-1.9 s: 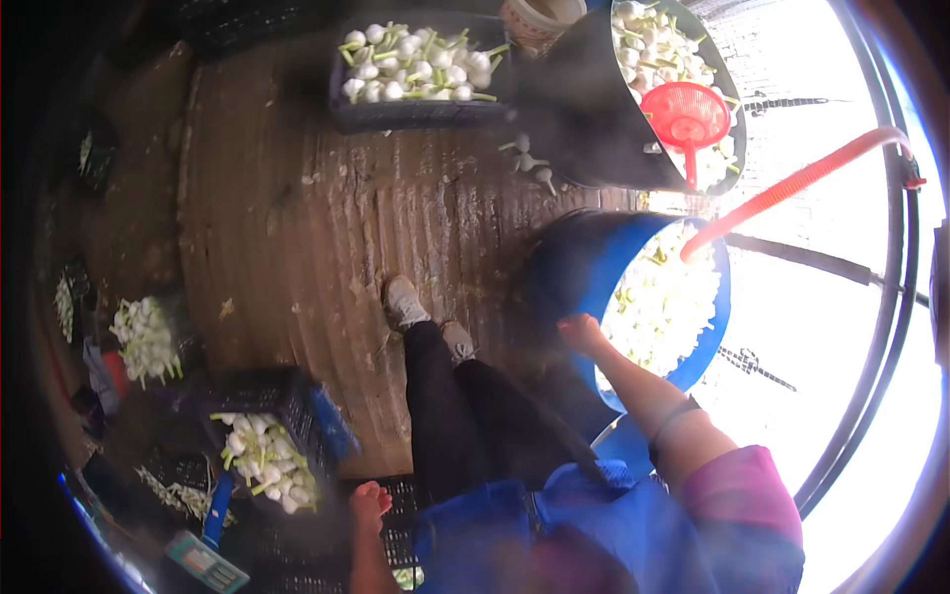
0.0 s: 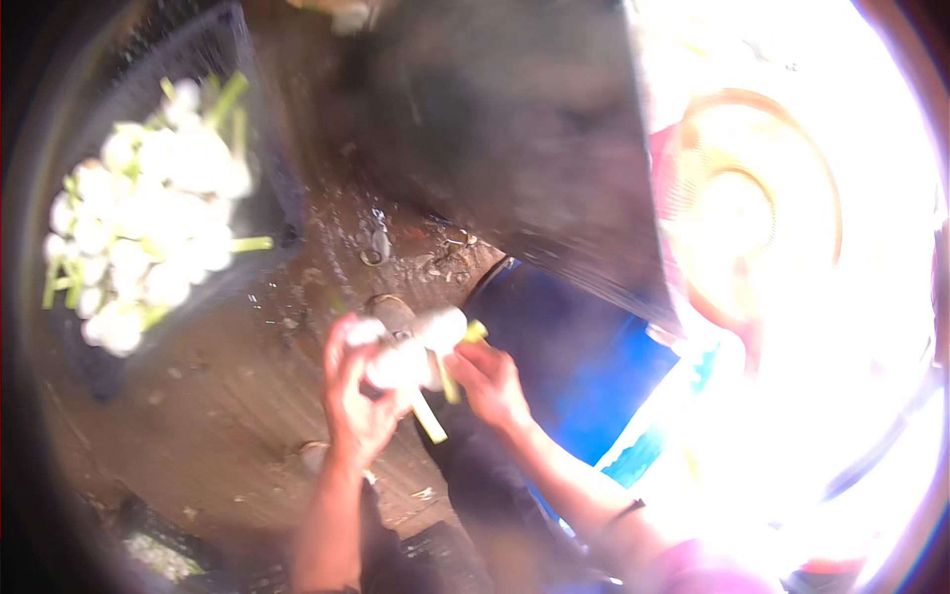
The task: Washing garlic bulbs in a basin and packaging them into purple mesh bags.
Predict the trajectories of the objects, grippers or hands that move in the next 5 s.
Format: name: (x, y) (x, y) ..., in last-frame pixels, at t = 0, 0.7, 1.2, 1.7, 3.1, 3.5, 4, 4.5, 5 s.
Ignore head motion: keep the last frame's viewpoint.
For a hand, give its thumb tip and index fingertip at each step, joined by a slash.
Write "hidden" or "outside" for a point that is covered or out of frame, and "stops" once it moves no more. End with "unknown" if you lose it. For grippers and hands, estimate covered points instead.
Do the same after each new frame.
handful of garlic bulbs: (404, 353) (529, 98) (512, 136) (497, 134) outside outside hidden hidden hidden
white garlic bulb: hidden hidden hidden hidden outside outside (377, 436) outside outside
left hand: (410, 376)/(383, 339) (568, 111)/(539, 42) (585, 103)/(527, 50) (610, 87)/(573, 103) outside outside (554, 587)/(563, 578) outside outside
right hand: (456, 356)/(458, 363) (586, 108)/(588, 124) (574, 128)/(562, 137) (563, 120)/(539, 132) outside outside (309, 447)/(329, 427) outside outside

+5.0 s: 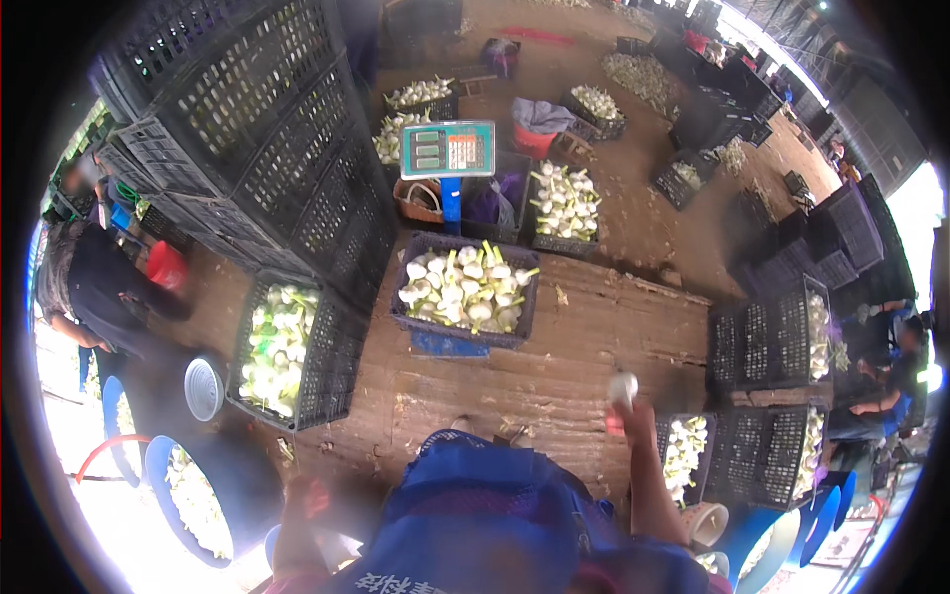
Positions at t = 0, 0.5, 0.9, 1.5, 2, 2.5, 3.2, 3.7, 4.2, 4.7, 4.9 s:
left hand: (314, 476)/(316, 481) (320, 517)/(324, 521) (314, 421)/(314, 421) (375, 360)/(380, 357) (396, 339)/(387, 339) (407, 306)/(410, 290) (403, 244)/(391, 250) (395, 249)/(400, 256) (396, 237)/(392, 242) (395, 235)/(395, 238) (398, 250)/(398, 250)
right hand: (615, 402)/(613, 403) (624, 456)/(624, 453) (728, 468)/(725, 467) (626, 367)/(620, 366) (549, 364)/(549, 363) (449, 300)/(449, 278) (514, 274)/(517, 263) (549, 279)/(545, 297) (548, 277)/(546, 292) (497, 291)/(493, 288) (497, 296)/(498, 294)

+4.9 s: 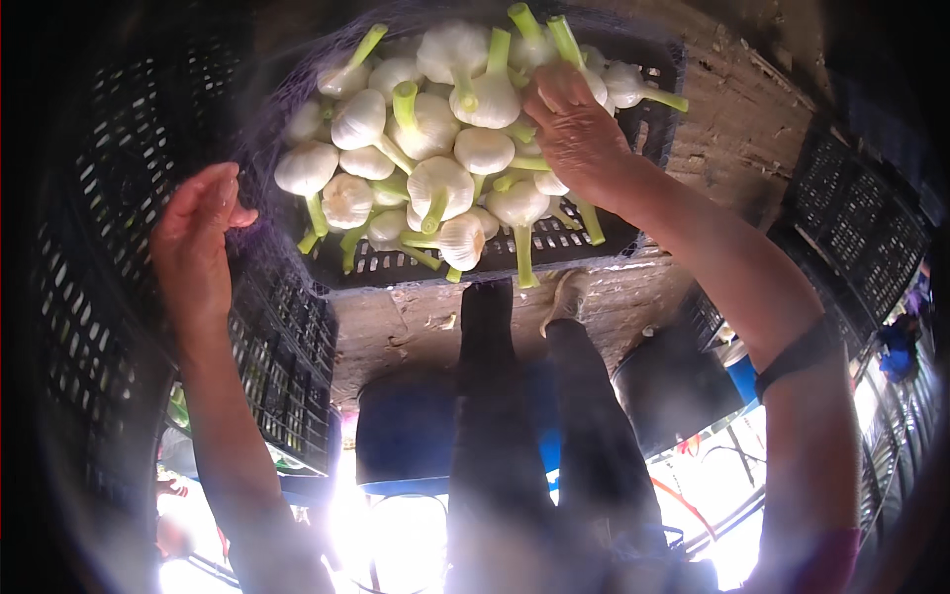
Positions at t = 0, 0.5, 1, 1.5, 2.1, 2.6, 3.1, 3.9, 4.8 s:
purple mesh bag of garlic: (442, 146) (457, 147) (461, 144) (460, 150) (458, 144) (469, 148) (486, 150) (481, 162) (487, 153)
left hand: (222, 185)/(227, 166) (299, 284)/(284, 264) (293, 253)/(295, 246) (289, 278)/(295, 283) (496, 328)/(487, 313) (555, 260)/(549, 250) (577, 269)/(567, 255) (591, 280)/(591, 284) (595, 262)/(599, 271)
right hand: (563, 143)/(563, 132) (711, 142)/(711, 114) (641, 217)/(635, 201) (643, 236)/(641, 232) (626, 238)/(619, 231) (628, 209)/(614, 198) (621, 241)/(616, 236) (645, 267)/(642, 269) (644, 259)/(638, 253)

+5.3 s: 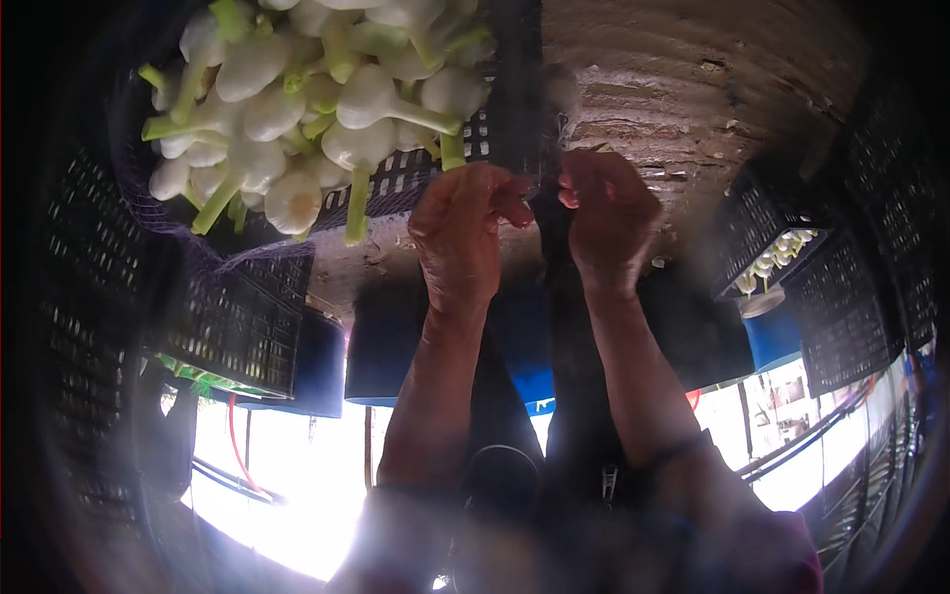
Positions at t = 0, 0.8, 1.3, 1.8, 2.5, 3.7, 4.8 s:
purple mesh bag of garlic: (312, 104) (315, 61) (277, 70) (287, 91) (281, 96) (241, 106) (241, 106)
left hand: (481, 179)/(499, 181) outside outside outside outside unknown
right hand: (562, 168)/(558, 166) outside outside unknown

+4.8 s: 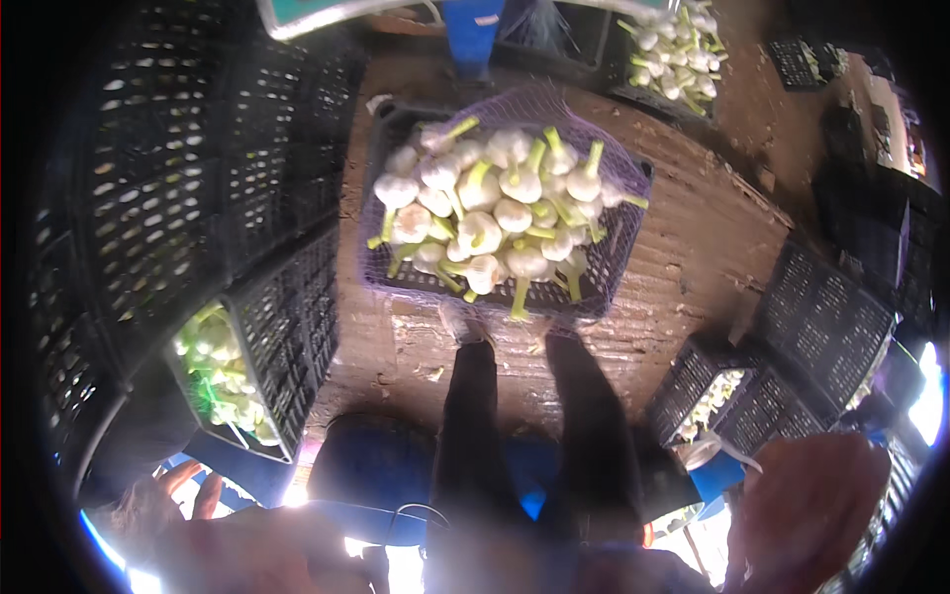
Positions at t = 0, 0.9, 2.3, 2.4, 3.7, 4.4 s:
purple mesh bag of garlic: (502, 205) (486, 223) (497, 199) (489, 195) (504, 210) (511, 208)
single white plastic tie: (736, 453) (629, 352) stops
right hand: (776, 572)/(751, 575) (639, 286)/(635, 278) (652, 193)/(644, 193) (653, 194)/(645, 193) (674, 198)/(666, 198) (659, 222)/(642, 215)

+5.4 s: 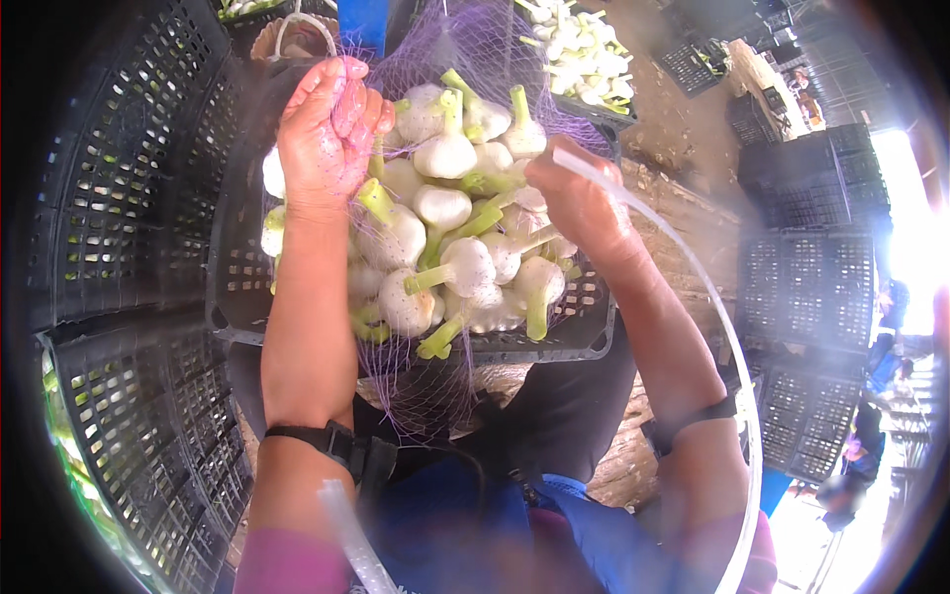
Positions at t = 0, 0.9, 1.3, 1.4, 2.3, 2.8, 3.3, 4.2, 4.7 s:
purple mesh bag of garlic: (445, 223) (459, 222) (468, 224) (467, 221) (468, 223) (453, 225) (488, 208) (455, 217) (481, 206)
garlic bulb with green stem: (546, 178) (573, 198) (627, 189) (616, 215) hidden hidden hidden hidden hidden
left hand: (331, 68)/(360, 68) (334, 64)/(365, 62) (337, 71)/(368, 69) (337, 58)/(368, 55) (344, 66)/(374, 69) (326, 67)/(356, 55) (344, 61)/(375, 55) (341, 61)/(370, 58) (395, 159)/(413, 176)
right hand: (552, 182)/(545, 181) (633, 203)/(632, 195) (738, 195)/(740, 177) (725, 179)/(724, 160) (773, 242)/(777, 212) (571, 195)/(576, 187) (720, 201)/(727, 183) (602, 182)/(617, 130) (496, 123)/(575, 68)

